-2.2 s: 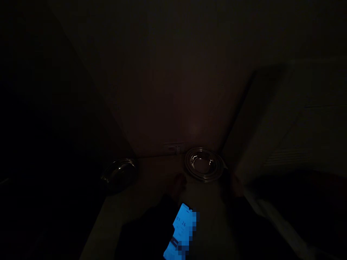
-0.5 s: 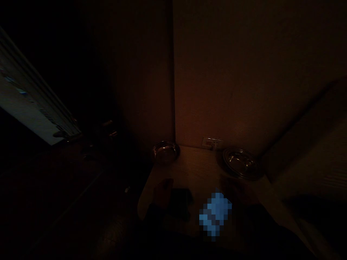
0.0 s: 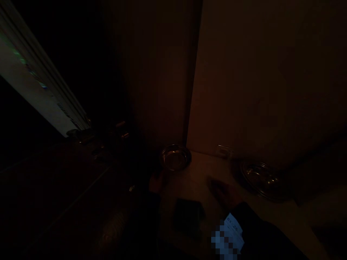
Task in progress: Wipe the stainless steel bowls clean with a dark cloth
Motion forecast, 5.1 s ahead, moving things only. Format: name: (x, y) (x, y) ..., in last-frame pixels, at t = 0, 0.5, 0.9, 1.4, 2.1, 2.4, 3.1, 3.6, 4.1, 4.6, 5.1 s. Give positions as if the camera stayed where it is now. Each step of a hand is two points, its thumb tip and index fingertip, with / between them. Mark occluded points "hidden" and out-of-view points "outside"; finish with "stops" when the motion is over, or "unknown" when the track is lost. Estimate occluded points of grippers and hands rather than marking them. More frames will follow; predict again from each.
stainless steel bowl: (176, 157) (177, 158) (186, 161) (215, 173) (219, 181) (217, 178) (216, 173) stops
dark cloth: (188, 217) (188, 217) (188, 217) (188, 217) (188, 217) (188, 217) (188, 217) (190, 207) (204, 203) (200, 207) (210, 216)
right hand: (213, 186)/(209, 183) (195, 170)/(195, 167) (207, 167)/(205, 162) (236, 179)/(230, 175) (236, 190)/(230, 184) (233, 184)/(229, 180) (227, 178)/(227, 175) (209, 212)/(201, 189) (215, 189)/(210, 187) (221, 208)/(215, 178) (228, 184)/(219, 181)

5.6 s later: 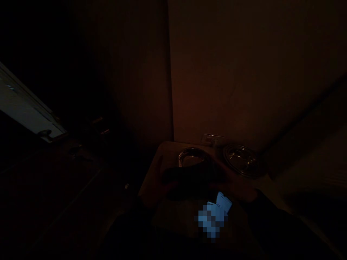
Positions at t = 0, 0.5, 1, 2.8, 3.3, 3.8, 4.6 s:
dark cloth: (192, 181) (197, 184) (187, 183) (199, 171) (199, 168) (220, 154) (196, 171)
left hand: (177, 180)/(166, 159) (176, 169)/(173, 166) (184, 173)/(182, 154) (190, 163)/(188, 159) (190, 159)/(189, 156) (179, 156)/(178, 154) (183, 157)/(187, 156)
right hand: (208, 183)/(206, 156) (213, 170)/(208, 171) (194, 180)/(188, 172) (207, 160)/(200, 158) (201, 166)/(201, 156) (224, 154)/(224, 147) (194, 174)/(189, 165)

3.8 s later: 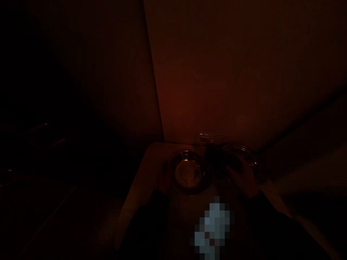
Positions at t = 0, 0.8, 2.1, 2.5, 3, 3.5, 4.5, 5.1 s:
stainless steel bowl: (190, 172) (199, 179) (198, 177) (197, 177) (197, 176) (198, 177) (198, 177) (197, 174)
dark cloth: (219, 160) (190, 176) (190, 181) (189, 173) (188, 178) (188, 181) (190, 180) (189, 170)
left hand: (169, 163)/(169, 160) (175, 164)/(180, 161) (176, 163)/(179, 158) (177, 164)/(180, 158) (177, 163)/(179, 158) (177, 164)/(180, 158) (177, 164)/(179, 159) (177, 167)/(176, 161)
right hand: (224, 162)/(224, 152) (188, 184)/(182, 172) (190, 191)/(182, 185) (188, 179)/(182, 172) (189, 184)/(180, 176) (188, 187)/(180, 180) (189, 190)/(181, 186) (183, 174)/(184, 168)

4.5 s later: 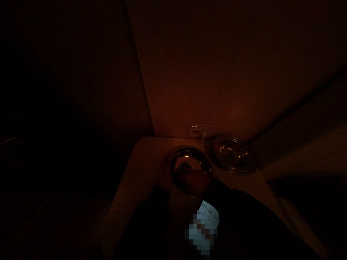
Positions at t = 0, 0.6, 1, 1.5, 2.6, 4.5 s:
dark cloth: (183, 176) (183, 165) (181, 168) (182, 166) (182, 167) hidden
right hand: (183, 186)/(174, 182) (176, 169)/(177, 163) (179, 176)/(173, 171) (178, 172)/(172, 167) (176, 175)/(175, 168) unknown

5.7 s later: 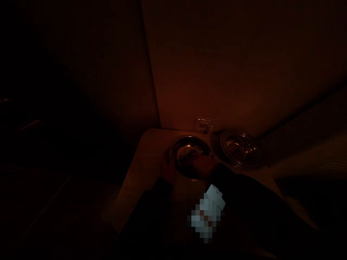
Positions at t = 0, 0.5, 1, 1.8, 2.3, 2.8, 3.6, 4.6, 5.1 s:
dark cloth: (188, 162) (187, 155) (189, 167) (193, 153) (190, 156) (188, 167) (187, 153) (182, 159) (189, 166)
right hand: (193, 169)/(184, 167) (187, 163)/(184, 157) (194, 173)/(184, 174) (190, 158)/(185, 152) (189, 159)/(184, 155) (190, 173)/(184, 173) (184, 155)/(180, 148) (183, 164)/(177, 158) (194, 173)/(186, 174)

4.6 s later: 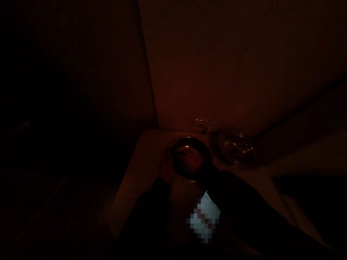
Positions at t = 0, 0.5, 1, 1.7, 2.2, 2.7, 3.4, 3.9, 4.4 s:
dark cloth: (181, 160) (187, 167) (182, 165) (181, 160) (191, 165) (186, 153) (182, 164) (187, 173) (195, 171)
right hand: (181, 165)/(175, 159) (192, 174)/(185, 175) (183, 169)/(176, 166) (179, 165)/(177, 159) (195, 173)/(187, 173) (184, 158)/(179, 153) (178, 167)/(175, 165) (185, 178)/(181, 177) (188, 176)/(185, 170)

